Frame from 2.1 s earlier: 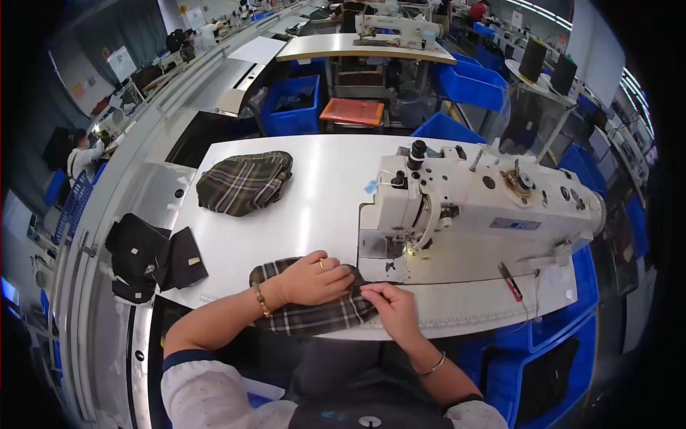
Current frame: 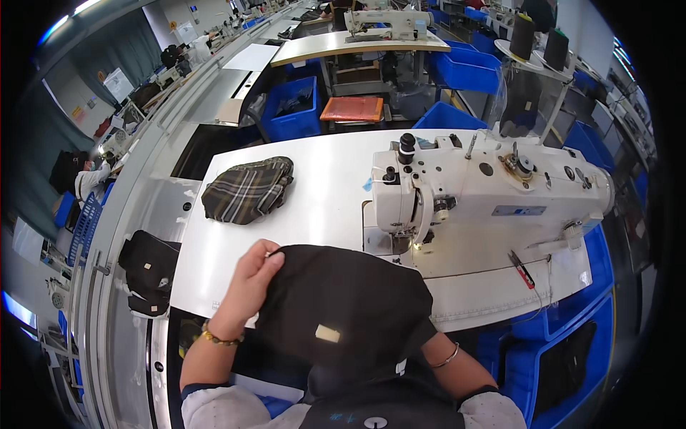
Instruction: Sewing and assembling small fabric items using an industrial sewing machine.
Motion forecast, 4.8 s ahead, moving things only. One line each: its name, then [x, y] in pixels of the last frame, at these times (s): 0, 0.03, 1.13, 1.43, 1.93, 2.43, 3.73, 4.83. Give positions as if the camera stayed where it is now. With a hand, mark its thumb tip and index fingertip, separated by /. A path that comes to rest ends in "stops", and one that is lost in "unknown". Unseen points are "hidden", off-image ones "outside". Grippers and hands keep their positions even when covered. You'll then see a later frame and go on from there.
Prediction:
black fabric panel with small sticker: [343, 309] [344, 306] [352, 329] [355, 334] [357, 344] [362, 348] [369, 348] [357, 342]
left hand: [282, 255]/[282, 258] [287, 257]/[286, 258] [358, 330]/[354, 300] [365, 328]/[357, 309] [345, 332]/[337, 323] [354, 329]/[344, 328] [369, 333]/[368, 325] [351, 318]/[348, 313]
right hand: [378, 298]/[376, 285] [384, 293]/[378, 283] [375, 326]/[391, 325] [379, 332]/[388, 331] [383, 334]/[383, 331] [379, 334]/[381, 326] [380, 332]/[388, 330] [379, 335]/[389, 333]

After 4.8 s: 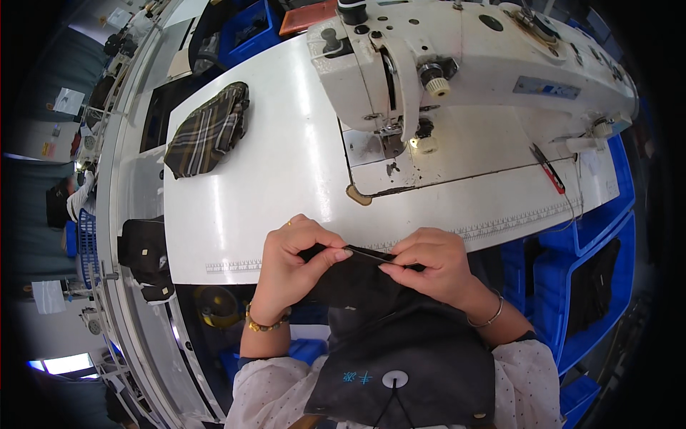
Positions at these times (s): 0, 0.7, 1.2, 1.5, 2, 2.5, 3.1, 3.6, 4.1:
black fabric panel with small sticker: [359, 284] [277, 251] [318, 220] [325, 217] [322, 187] [323, 181] [304, 163] stops
plaid fabric panel: hidden hidden [247, 216] [250, 211] [254, 186] hidden hidden [380, 177] [371, 187]
left hand: [347, 253]/[342, 249] [290, 205]/[283, 198] [361, 177]/[360, 172] [366, 168]/[365, 162] [364, 139]/[376, 121] [348, 130]/[349, 103] [334, 187]/[364, 159] [361, 167]/[367, 156] [368, 170]/[375, 157]
right hand: [387, 267]/[399, 265] [310, 244]/[324, 237] [382, 224]/[373, 211] [394, 214]/[383, 207] [400, 174]/[393, 167] [393, 167]/[387, 163] [391, 175]/[386, 168] [395, 202]/[378, 181] [399, 198]/[388, 182]

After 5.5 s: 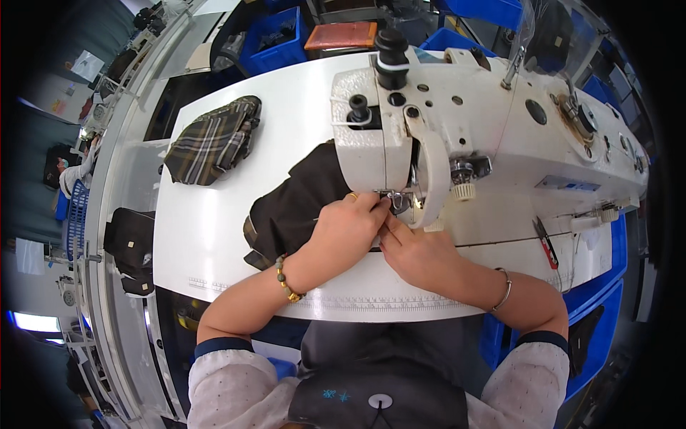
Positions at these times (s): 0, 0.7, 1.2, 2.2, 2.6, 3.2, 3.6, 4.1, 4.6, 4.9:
black fabric panel with small sticker: [300, 206] [319, 256] [323, 236] [325, 231] [332, 225] [335, 224] [337, 230] [336, 239] [337, 229] [338, 208]
plaid fabric panel: [255, 236] hidden hidden hidden hidden [338, 284] [317, 283] [288, 280] [289, 269] [292, 247]
left hand: [374, 221]/[382, 203] [364, 233]/[382, 210] [364, 258]/[384, 228] [376, 238]/[382, 218] [376, 256]/[368, 221] [331, 277]/[314, 267] [352, 292]/[367, 269] [366, 295]/[383, 279] [366, 287]/[383, 268] [373, 254]/[385, 239]
right hand: [393, 248]/[389, 234] [370, 275]/[374, 248] [385, 268]/[385, 256] [394, 271]/[390, 252] [390, 264]/[386, 244] [377, 277]/[370, 259] [379, 311]/[374, 291] [383, 314]/[384, 301] [389, 306]/[386, 289] [391, 283]/[387, 263]

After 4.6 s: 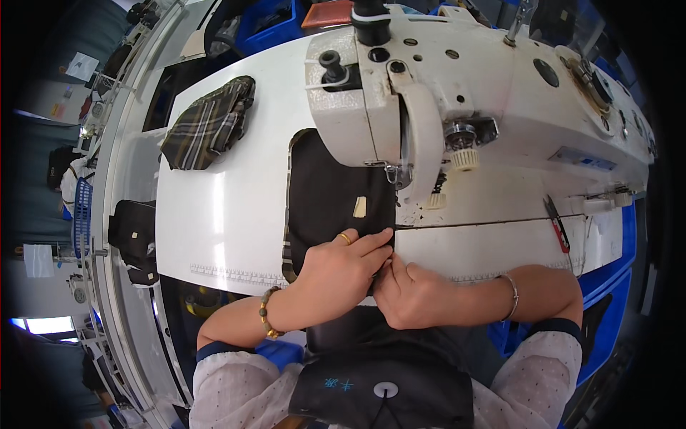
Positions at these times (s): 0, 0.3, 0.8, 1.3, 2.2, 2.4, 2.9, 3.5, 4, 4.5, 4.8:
black fabric panel with small sticker: [338, 209] [337, 186] [337, 178] [323, 165] [312, 151] [311, 151] [307, 152] [300, 161] [302, 173] [290, 160] [323, 277]
plaid fabric panel: [288, 252] [290, 229] hidden hidden hidden hidden hidden hidden hidden [348, 218] hidden
left hand: [368, 270]/[386, 249] [375, 234]/[388, 218] [368, 237]/[385, 221] [364, 206]/[385, 194] [366, 202]/[386, 187] [362, 210]/[383, 193] [370, 208]/[382, 184] [361, 220]/[379, 200] [374, 214]/[384, 194] [351, 187]/[344, 179] [344, 243]/[329, 218]
right hand: [393, 289]/[389, 271] [394, 265]/[390, 243] [398, 265]/[393, 248] [398, 239]/[391, 218] [386, 243]/[377, 221] [386, 244]/[376, 222] [388, 240]/[381, 221] [394, 247]/[380, 224] [399, 238]/[387, 219] [388, 230]/[389, 209] [374, 240]/[392, 214]

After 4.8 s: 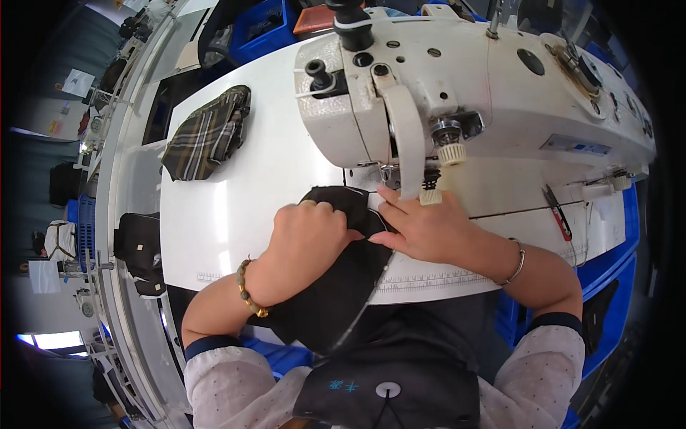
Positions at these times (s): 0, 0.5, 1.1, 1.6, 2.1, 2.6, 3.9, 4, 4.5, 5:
black fabric panel with small sticker: [327, 279] [345, 277] [350, 276] [350, 275] [331, 273] [317, 233] [296, 184] [300, 182] [299, 171] [311, 202]
left hand: [346, 244]/[329, 221] [357, 229]/[349, 205] [365, 241]/[363, 224] [371, 239]/[371, 229] [354, 240]/[359, 234] [362, 194]/[351, 173] [374, 186]/[372, 176] [374, 206]/[378, 191] [366, 197]/[373, 183] [373, 213]/[379, 187]
right hand: [375, 239]/[391, 212] [385, 234]/[390, 215] [385, 237]/[401, 237] [385, 238]/[400, 234] [388, 224]/[390, 217] [395, 225]/[381, 214] [408, 214]/[393, 190] [408, 213]/[392, 189] [407, 211]/[389, 189] [408, 209]/[400, 197]

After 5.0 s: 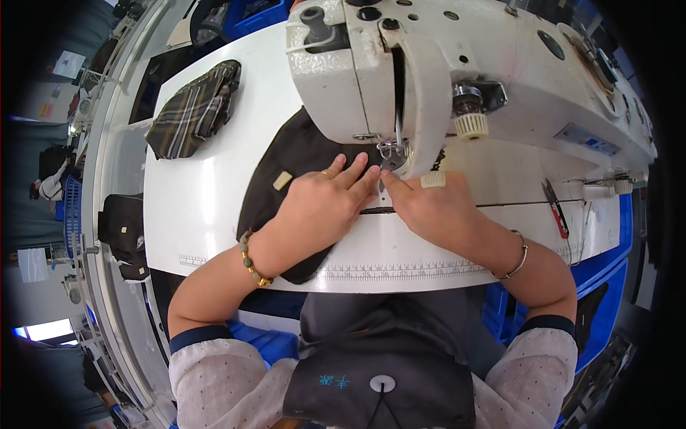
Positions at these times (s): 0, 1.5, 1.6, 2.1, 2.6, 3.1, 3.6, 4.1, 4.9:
black fabric panel with small sticker: [300, 182] [322, 214] [327, 211] [329, 194] [324, 170] [326, 170] [313, 149] [303, 140] [299, 178]
left hand: [365, 197]/[373, 170] [325, 293]/[335, 287] [331, 297]/[338, 285] [371, 249]/[383, 217] [377, 199]/[385, 171] [364, 229]/[375, 215] [366, 197]/[373, 184] [369, 188]/[375, 167] [384, 201]/[384, 174]
right hand: [403, 194]/[394, 181] [377, 287]/[377, 280] [379, 287]/[377, 279] [387, 281]/[389, 267] [389, 231]/[391, 218] [400, 228]/[387, 213] [397, 193]/[391, 185] [415, 182]/[421, 177] [419, 178]/[423, 179]

